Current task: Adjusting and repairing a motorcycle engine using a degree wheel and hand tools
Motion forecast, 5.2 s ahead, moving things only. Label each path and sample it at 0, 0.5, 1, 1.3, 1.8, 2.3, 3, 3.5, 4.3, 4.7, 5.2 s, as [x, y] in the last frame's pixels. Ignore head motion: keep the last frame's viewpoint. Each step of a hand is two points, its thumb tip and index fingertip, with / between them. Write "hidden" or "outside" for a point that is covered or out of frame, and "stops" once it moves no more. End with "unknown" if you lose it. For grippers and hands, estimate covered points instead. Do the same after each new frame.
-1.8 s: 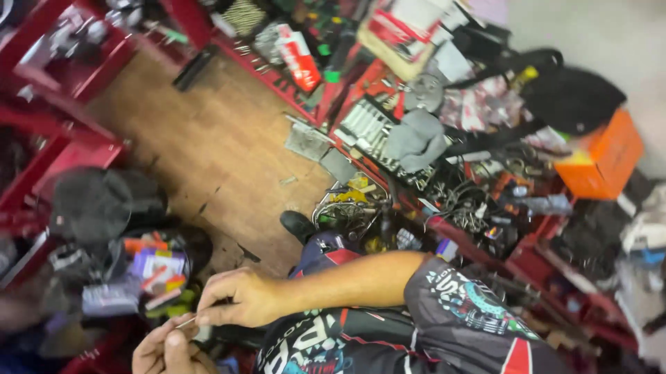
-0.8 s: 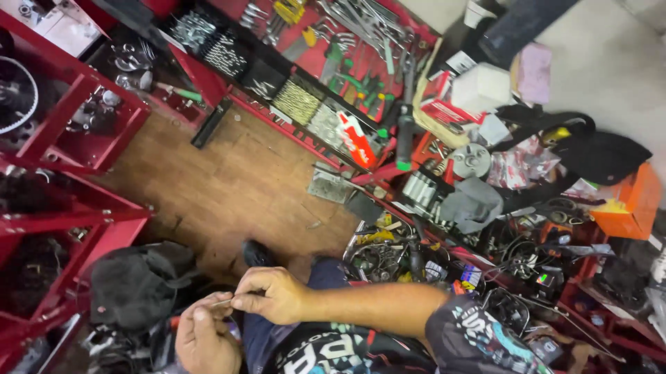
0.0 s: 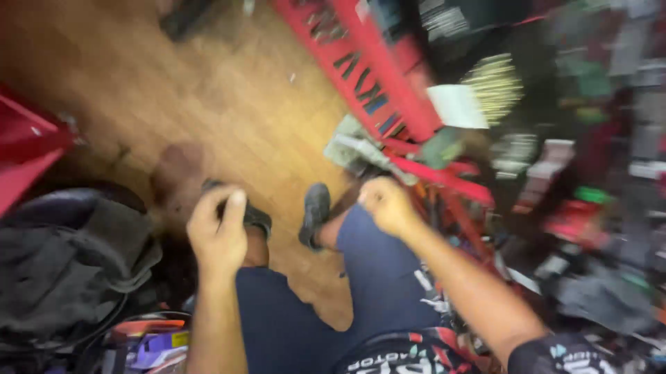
grey and orange pliers: hidden [381, 95] [380, 88] [364, 92] [322, 104] [275, 150] [283, 146] [286, 151] [285, 153] stops
thin metal pointer pin: hidden hidden hidden hidden [238, 176] [251, 167] [255, 161] [258, 168] [258, 169] [260, 168] [264, 170]
left hand: [242, 198]/[240, 195] [210, 193]/[211, 192] [200, 223]/[200, 217] [221, 198]/[224, 193] [237, 178]/[237, 176] [249, 168]/[251, 167] [251, 167]/[253, 164] [253, 173]/[255, 171] [255, 174]/[258, 173] [256, 173]/[258, 173] [261, 174]/[261, 175]
right hand: [362, 198]/[364, 191] [368, 109]/[369, 112] [363, 84]/[374, 87] [369, 77]/[380, 80] [315, 131]/[314, 119] [272, 154]/[269, 145] [288, 142]/[295, 132] [293, 139]/[300, 136] [297, 137]/[300, 136] stops

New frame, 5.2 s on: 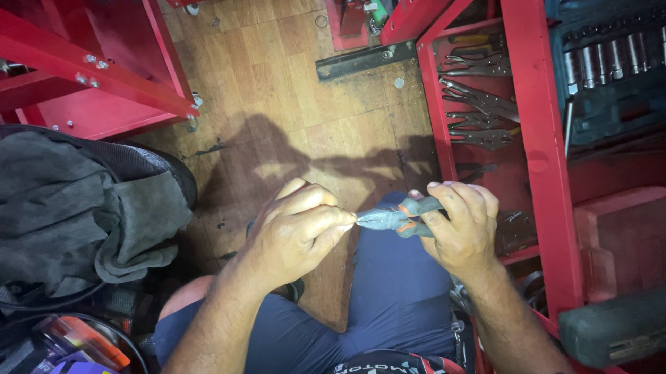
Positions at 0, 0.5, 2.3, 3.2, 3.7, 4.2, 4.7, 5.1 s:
thin metal pointer pin: [355, 219] hidden hidden hidden hidden hidden hidden outside
left hand: [350, 222]/[346, 225] [352, 223]/[351, 226] outside outside outside outside outside outside
right hand: [417, 208]/[421, 208] [415, 211]/[421, 207] outside outside outside unknown

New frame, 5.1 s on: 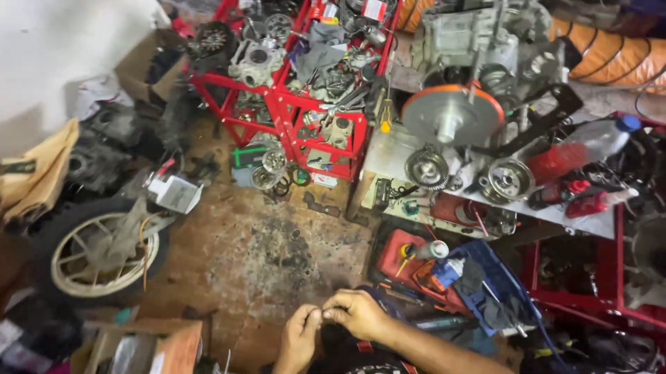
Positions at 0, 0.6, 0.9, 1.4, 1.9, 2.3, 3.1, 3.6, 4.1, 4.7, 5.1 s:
thin metal pointer pin: [322, 312] [301, 175] [319, 137] [351, 150] [355, 160] [360, 176] [359, 155] [477, 145] [475, 63] hidden hidden
grey rag: [322, 48] [322, 48] [322, 48] [322, 48] [324, 47] outside [312, 51] stops
left hand: [318, 313]/[321, 322] [298, 174]/[300, 185] [314, 126]/[308, 135] [313, 44]/[316, 39] [313, 37]/[321, 18] outside [314, 88]/[325, 84] [395, 86]/[405, 73] [453, 77]/[458, 74] stops
right hand: [324, 314]/[324, 312] [306, 169]/[303, 169] [323, 143]/[324, 144] [351, 151]/[354, 156] [351, 157]/[354, 160] [357, 174]/[360, 175] [362, 159]/[363, 159] [483, 149]/[485, 150] [488, 64]/[485, 62] [489, 64]/[487, 64] [482, 71]/[480, 70]

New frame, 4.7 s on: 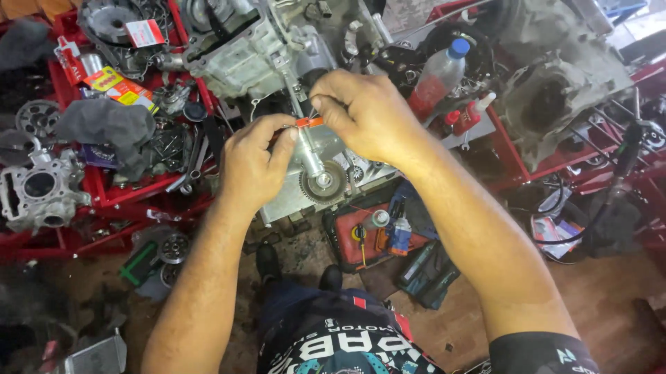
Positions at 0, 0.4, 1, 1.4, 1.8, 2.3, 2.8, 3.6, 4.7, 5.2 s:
right hand: [316, 104]/[314, 102] [313, 113]/[310, 109] [312, 116]/[313, 115] [310, 118]/[309, 117] [309, 121]/[310, 121] [307, 122]/[310, 121] [306, 124]/[309, 119] [308, 118]/[308, 112] [305, 115]/[305, 112] [309, 115]/[310, 114]

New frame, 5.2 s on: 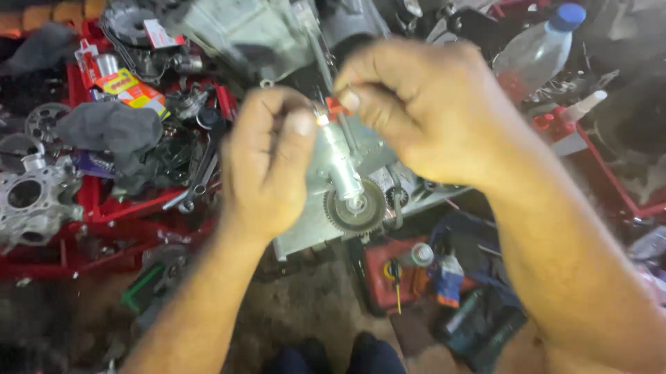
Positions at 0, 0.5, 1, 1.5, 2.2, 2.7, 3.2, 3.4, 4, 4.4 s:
thin metal pointer pin: [321, 110] [342, 138] [348, 126] [347, 121] [345, 125] [347, 120] stops
left hand: [302, 120]/[308, 116] [303, 110]/[296, 127] [298, 93]/[312, 92] [295, 94]/[310, 91] [294, 104]/[307, 91] [300, 102]/[310, 86] [309, 108]/[307, 84] [310, 108]/[309, 87] [309, 104]/[310, 92] [310, 105]/[308, 93]
right hand: [345, 97]/[346, 97] [337, 68]/[348, 104] [339, 78]/[347, 99] [339, 75]/[342, 92] [336, 76]/[340, 91] [340, 71]/[341, 87] [341, 75]/[344, 94] [340, 76]/[344, 91] [341, 77]/[344, 93] [340, 71]/[343, 89]

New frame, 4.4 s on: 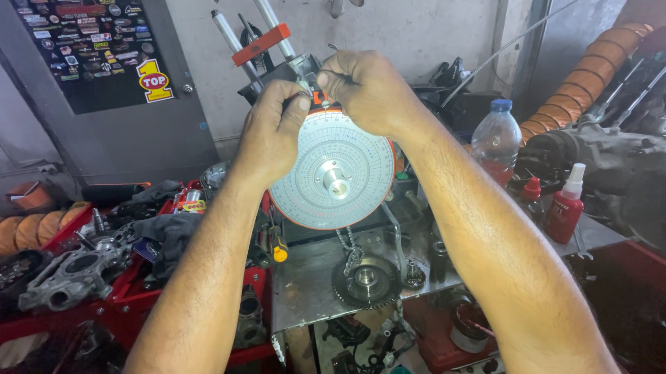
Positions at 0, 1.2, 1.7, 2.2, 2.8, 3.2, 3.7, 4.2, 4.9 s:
left hand: [302, 100]/[303, 100] [297, 114]/[307, 108] [282, 101]/[310, 108] [281, 102]/[311, 108] [297, 115]/[311, 107] [299, 121]/[312, 105] [300, 122]/[312, 108] [299, 125]/[311, 109] [294, 98]/[315, 98]
right hand: [319, 75]/[324, 92] [369, 121]/[376, 135] [380, 133]/[372, 131] [374, 135]/[372, 131] [375, 133]/[365, 123] [379, 136]/[368, 120] [378, 136]/[368, 121] [359, 93]/[354, 81] [346, 92]/[338, 100]

